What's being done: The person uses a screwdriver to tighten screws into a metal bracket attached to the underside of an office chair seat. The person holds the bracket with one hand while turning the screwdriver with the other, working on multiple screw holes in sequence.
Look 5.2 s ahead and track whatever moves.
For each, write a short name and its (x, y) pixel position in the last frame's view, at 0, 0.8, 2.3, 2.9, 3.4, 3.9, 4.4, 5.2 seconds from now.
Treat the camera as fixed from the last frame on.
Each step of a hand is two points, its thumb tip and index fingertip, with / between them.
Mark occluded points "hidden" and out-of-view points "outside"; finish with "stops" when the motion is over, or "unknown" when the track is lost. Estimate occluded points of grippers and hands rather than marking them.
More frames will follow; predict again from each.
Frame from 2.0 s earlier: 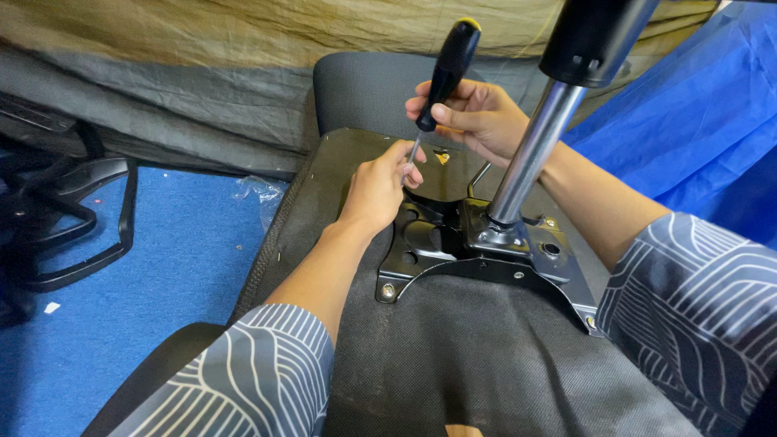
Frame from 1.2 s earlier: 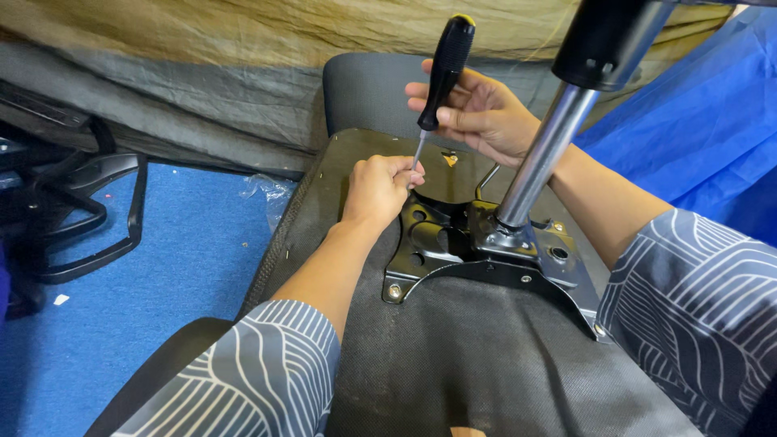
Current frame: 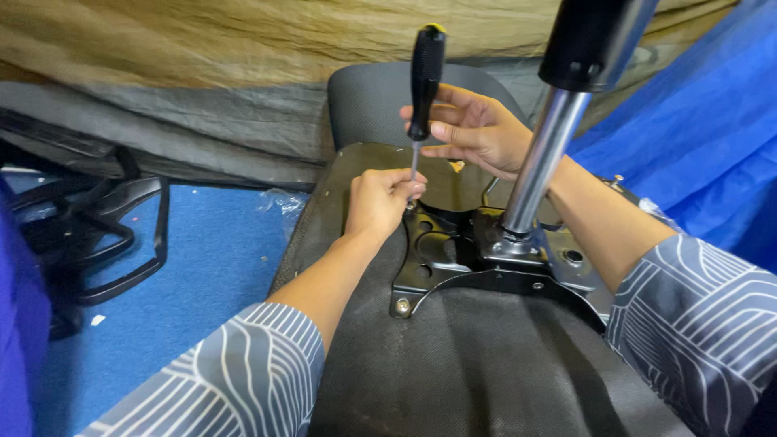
black-handled screwdriver: (422, 102) (454, 104) (438, 103) (439, 100) (445, 101) (441, 100) (440, 101) (418, 146)
left hand: (416, 183)/(422, 177) (416, 176)/(427, 167) (433, 178)/(424, 162) (416, 173)/(425, 167) (423, 173)/(421, 166) (413, 174)/(424, 170) (412, 171)/(423, 169) (409, 234)/(423, 233)
right hand: (438, 128)/(417, 92) (431, 134)/(432, 87) (431, 137)/(428, 106) (429, 127)/(426, 101) (429, 136)/(435, 105) (431, 124)/(419, 96) (458, 104)/(445, 93) (422, 150)/(409, 116)

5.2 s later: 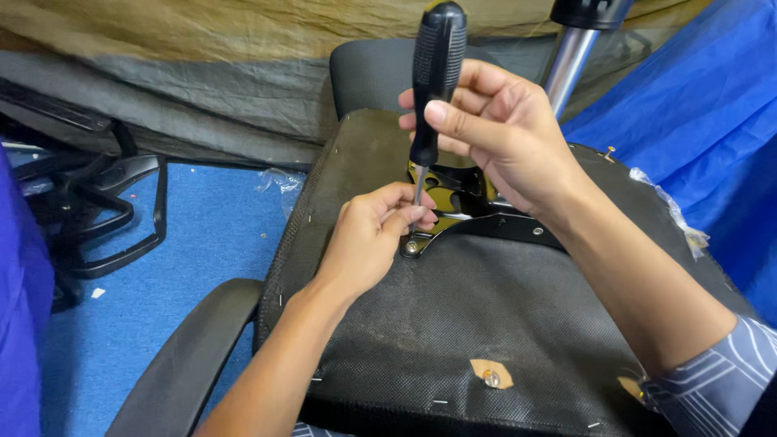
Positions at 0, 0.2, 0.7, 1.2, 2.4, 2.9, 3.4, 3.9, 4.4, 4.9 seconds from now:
black-handled screwdriver: (431, 115) (436, 121) (453, 124) (443, 124) (444, 128) (449, 131) (441, 133) (434, 126) (446, 131) (448, 138)
left hand: (418, 205)/(431, 206) (422, 214)/(433, 212) (425, 217)/(435, 206) (426, 212)/(440, 203) (429, 225)/(437, 217) (416, 223)/(433, 209) (419, 222)/(432, 218) (418, 219)/(434, 211) (416, 219)/(435, 201) (415, 226)/(429, 221)
right hand: (437, 112)/(425, 82) (441, 111)/(426, 84) (450, 135)/(444, 86) (433, 158)/(432, 118) (441, 169)/(422, 137) (426, 172)/(428, 142) (432, 173)/(433, 142) (429, 170)/(434, 133) (422, 169)/(451, 153) (432, 183)/(430, 147)

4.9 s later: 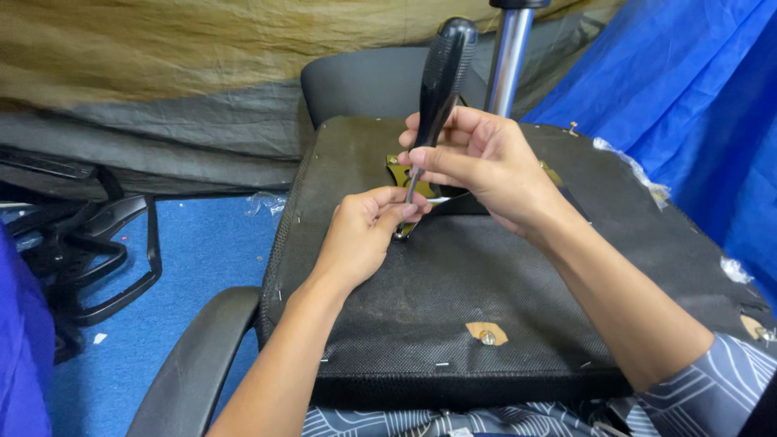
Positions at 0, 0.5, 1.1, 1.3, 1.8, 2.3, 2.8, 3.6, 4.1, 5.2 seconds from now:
black-handled screwdriver: (430, 121) (444, 124) (422, 123) (425, 123) (434, 130) (444, 134) (440, 128) (422, 118) (421, 116) (427, 108)
right hand: (419, 159)/(414, 129) (420, 154)/(428, 128) (418, 160)/(423, 110) (421, 163)/(419, 117) (408, 170)/(422, 141) (430, 172)/(431, 132) (417, 163)/(424, 132) (400, 173)/(413, 124) (401, 145)/(424, 110) (399, 136)/(404, 124)

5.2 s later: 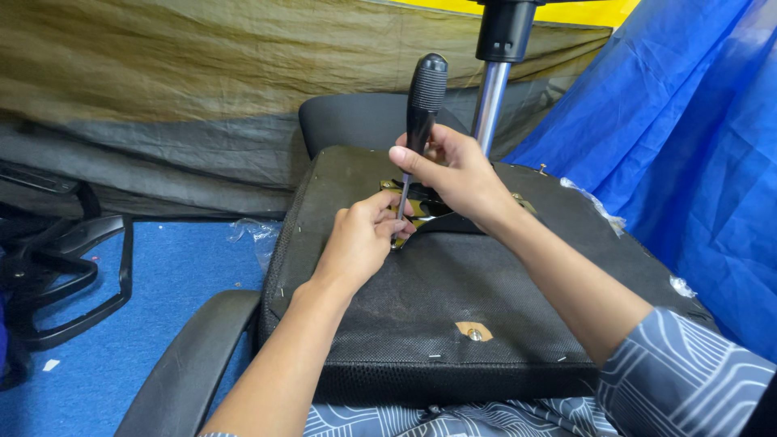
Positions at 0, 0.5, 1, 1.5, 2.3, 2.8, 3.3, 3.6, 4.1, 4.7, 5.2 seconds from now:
black-handled screwdriver: (418, 134) (421, 138) (439, 145) (431, 140) (444, 143) (430, 140) (427, 139) (427, 138) (427, 141) (424, 137) (411, 135)
left hand: (400, 219)/(408, 209) (403, 223)/(409, 211) (409, 224)/(413, 214) (409, 210)/(422, 204) (416, 222)/(423, 213) (409, 221)/(414, 212) (413, 225)/(411, 215) (406, 208)/(417, 196) (410, 206)/(416, 207) stops
right hand: (394, 154)/(397, 146) (410, 168)/(405, 146) (437, 172)/(419, 145) (426, 120)/(419, 124) (421, 151)/(440, 135) (410, 171)/(412, 149) (424, 168)/(412, 139) (424, 168)/(406, 140) (411, 171)/(413, 145) (416, 169)/(403, 138) (399, 165)/(395, 144)

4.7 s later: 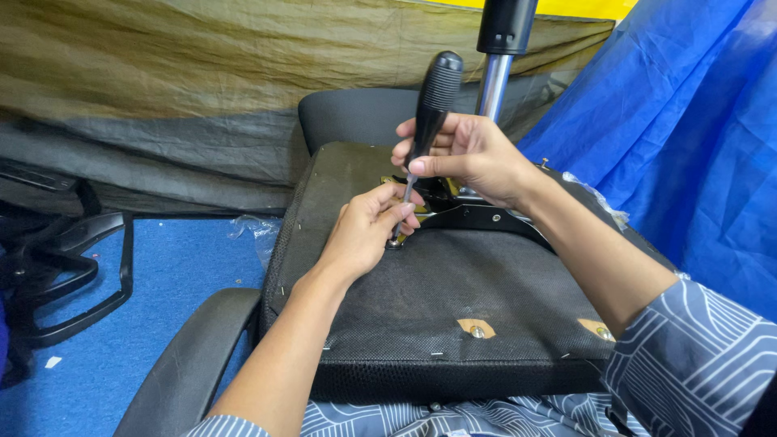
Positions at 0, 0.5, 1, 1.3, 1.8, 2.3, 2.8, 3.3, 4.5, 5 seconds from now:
black-handled screwdriver: (425, 134) (412, 132) (420, 134) (414, 134) (398, 133) (415, 137) (421, 138) (424, 135) (418, 131) (427, 131)
left hand: (408, 205)/(418, 207) (407, 203)/(415, 202) (407, 210)/(416, 207) (408, 209)/(413, 208) (403, 210)/(407, 211) (417, 208)/(419, 207) (404, 195)/(419, 199) (410, 196)/(417, 194) (413, 202)/(413, 192) (406, 209)/(424, 188)
right hand: (418, 166)/(403, 134) (400, 162)/(395, 141) (416, 169)/(404, 139) (398, 156)/(396, 144) (391, 165)/(390, 144) (414, 165)/(397, 140) (400, 153)/(395, 140) (407, 151)/(412, 143) (400, 148)/(427, 142) (422, 148)/(418, 119)

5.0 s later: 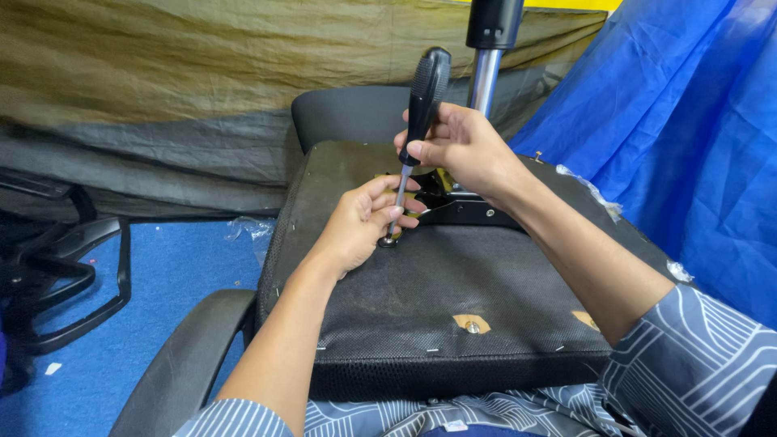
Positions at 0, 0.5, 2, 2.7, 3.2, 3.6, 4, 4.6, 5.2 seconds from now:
left hand: (399, 208)/(416, 187) (400, 209)/(415, 194) (402, 209)/(408, 200) (397, 206)/(405, 199) (405, 205)/(407, 195) (395, 207)/(401, 201) stops
right hand: (412, 147)/(408, 118) (397, 151)/(414, 144) (391, 148)/(418, 147) (391, 145)/(393, 137) (394, 151)/(402, 135) (391, 151)/(401, 137) (404, 153)/(410, 136) (402, 159)/(414, 150) (398, 157)/(403, 145)

